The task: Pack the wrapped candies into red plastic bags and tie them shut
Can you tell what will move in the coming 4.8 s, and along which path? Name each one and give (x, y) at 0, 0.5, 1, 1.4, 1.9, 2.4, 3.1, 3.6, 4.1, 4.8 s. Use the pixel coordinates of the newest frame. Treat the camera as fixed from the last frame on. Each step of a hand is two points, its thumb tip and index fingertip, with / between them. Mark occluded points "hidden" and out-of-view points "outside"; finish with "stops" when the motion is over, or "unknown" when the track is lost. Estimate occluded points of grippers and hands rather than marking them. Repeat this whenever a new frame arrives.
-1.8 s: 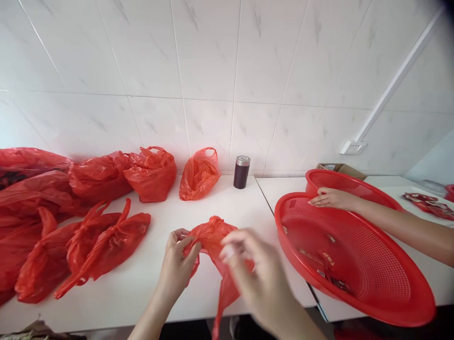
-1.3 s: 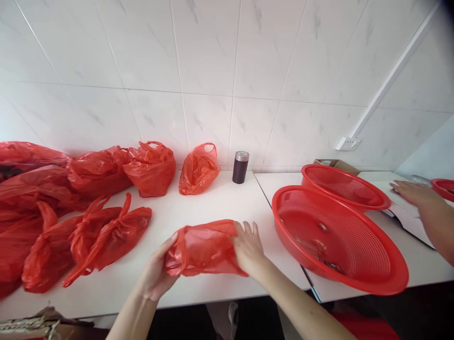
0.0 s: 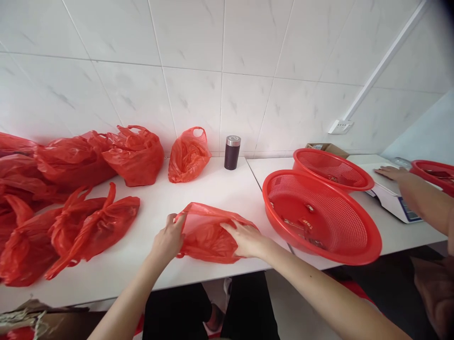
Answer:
red plastic bag: (213, 236) (223, 237) (222, 240) (234, 240) (246, 249) (237, 244) hidden hidden (232, 245) (219, 245)
handful of wrapped candies: (297, 227) (297, 227) (297, 227) (277, 197) (243, 221) (235, 234) hidden hidden (241, 231) (233, 238)
handful of wrapped candies: (314, 241) (314, 241) (314, 241) (314, 241) (314, 241) (314, 241) (314, 241) (297, 213) (284, 193) (211, 235)
left hand: (182, 233)/(187, 215) (192, 236)/(194, 217) (196, 245)/(190, 225) (204, 242)/(197, 228) (214, 237)/(204, 221) (202, 252)/(202, 228) unknown
right hand: (233, 256)/(219, 225) (299, 227)/(293, 197) (275, 220)/(268, 198) (269, 197)/(269, 195) (239, 235)/(236, 226) (281, 203)/(279, 192) (309, 221)/(308, 219) (299, 226)/(292, 219) (283, 201)/(278, 196) (257, 266)/(268, 264)

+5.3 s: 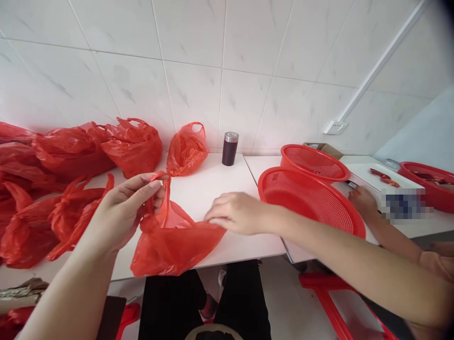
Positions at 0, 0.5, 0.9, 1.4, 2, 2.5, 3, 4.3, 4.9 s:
red plastic bag: (174, 244) (174, 218) (194, 204) (191, 227) (187, 238) (183, 237) (206, 236) (192, 225) (192, 219)
handful of wrapped candies: (205, 225) (176, 220) hidden hidden hidden hidden hidden hidden hidden
left hand: (158, 181)/(162, 179) (109, 184)/(114, 164) (124, 178)/(131, 169) (171, 182)/(179, 158) (194, 182)/(193, 199) (192, 192)/(194, 207) (183, 206)/(197, 196) (162, 228)/(169, 218) (165, 216)/(172, 211)
right hand: (215, 216)/(210, 223) (219, 211)/(231, 207) (241, 143)/(254, 157) (232, 156)/(235, 148) (205, 181)/(204, 182) (193, 225)/(193, 220) (198, 193)/(192, 198) (210, 196)/(208, 198) (209, 196)/(208, 199)

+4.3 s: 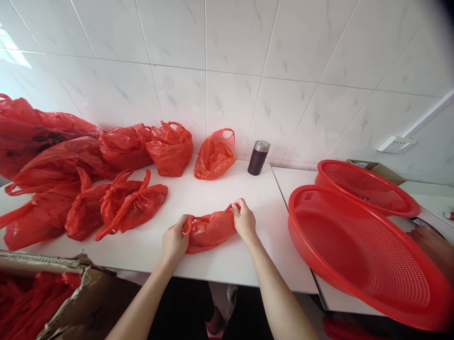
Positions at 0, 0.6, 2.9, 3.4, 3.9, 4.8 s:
red plastic bag: (211, 230) (211, 223) (150, 205) stops
red bag of spare bags: (215, 156) (215, 156) (215, 156) (212, 172) (212, 175) (235, 188)
left hand: (185, 230)/(192, 221) (188, 217)/(195, 213) unknown
right hand: (234, 205)/(232, 208) (232, 204)/(231, 207) (222, 178)/(223, 166) (217, 171)/(216, 171) (222, 162)/(217, 162) (228, 184)/(221, 192)

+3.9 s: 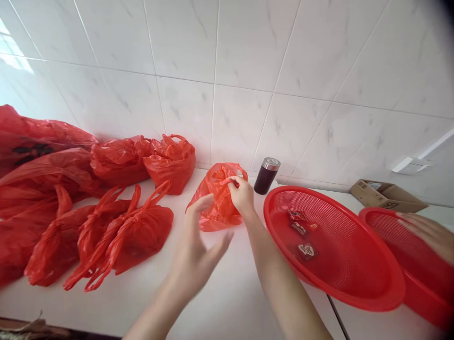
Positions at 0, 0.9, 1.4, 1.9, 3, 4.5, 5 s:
red plastic bag: hidden hidden hidden (309, 163) (219, 289) hidden (260, 337)
red bag of spare bags: (219, 198) (244, 213) (223, 207) (217, 175) (222, 171) stops
handful of wrapped candies: (302, 232) (302, 232) (302, 232) (302, 232) (302, 232) (283, 239) (281, 236)
right hand: (231, 184)/(225, 183) (246, 225)/(235, 232) (245, 197)/(241, 197) (385, 151)/(390, 147) (262, 315)/(250, 279) (287, 249)/(283, 237) (288, 248)/(280, 238)

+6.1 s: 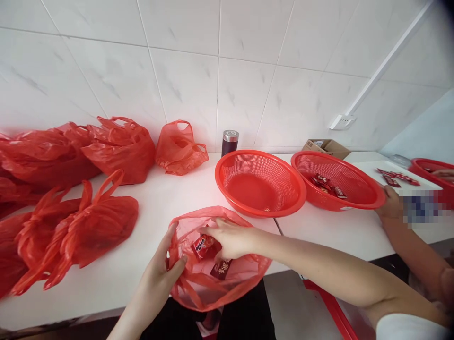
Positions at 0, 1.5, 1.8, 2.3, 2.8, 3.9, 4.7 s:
red plastic bag: (216, 263) (202, 255) (162, 266) (183, 249) (175, 252) (192, 255) (200, 255)
handful of wrapped candies: (209, 253) (216, 267) hidden hidden hidden hidden hidden
left hand: (184, 249)/(175, 222) (111, 262)/(110, 257) (26, 221)/(36, 213) (196, 230)/(191, 212) (185, 208)/(186, 231) (144, 259)/(151, 267) (174, 239)/(176, 243)
right hand: (212, 265)/(197, 231) (263, 226)/(256, 227) (280, 175)/(286, 169) (181, 202)/(167, 203) (188, 247)/(185, 232) (252, 221)/(258, 236) (221, 225)/(220, 228)

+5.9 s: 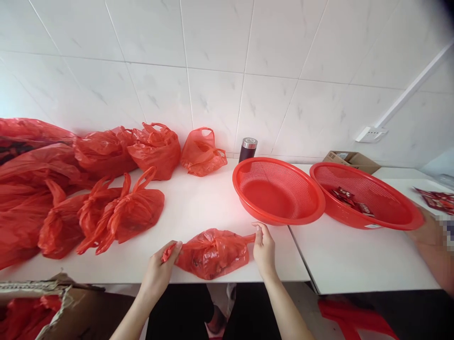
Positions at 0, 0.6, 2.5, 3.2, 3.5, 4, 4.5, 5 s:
red plastic bag: (213, 253) (206, 244) (155, 224) stops
red plastic bag: hidden hidden hidden hidden hidden (282, 174) (251, 223) (232, 226)
red bag of spare bags: (202, 154) (202, 154) (203, 154) (218, 222) (216, 232) (213, 176) (211, 167) (211, 167)
red plastic colander basket: (365, 196) (365, 196) (310, 244) (288, 190) stops
left hand: (179, 241)/(178, 255) (199, 236)/(204, 227) (209, 173)/(206, 168) (198, 192)/(194, 188) (208, 196)/(210, 200) (189, 160)/(186, 160) (247, 217)/(241, 180) (200, 201)/(199, 211)
right hand: (259, 226)/(251, 225) (272, 238)/(270, 233) (339, 227)/(335, 228) (232, 208)/(226, 204) (226, 212)/(223, 212) (304, 195)/(302, 193) (270, 203)/(268, 202) (275, 221)/(277, 214)

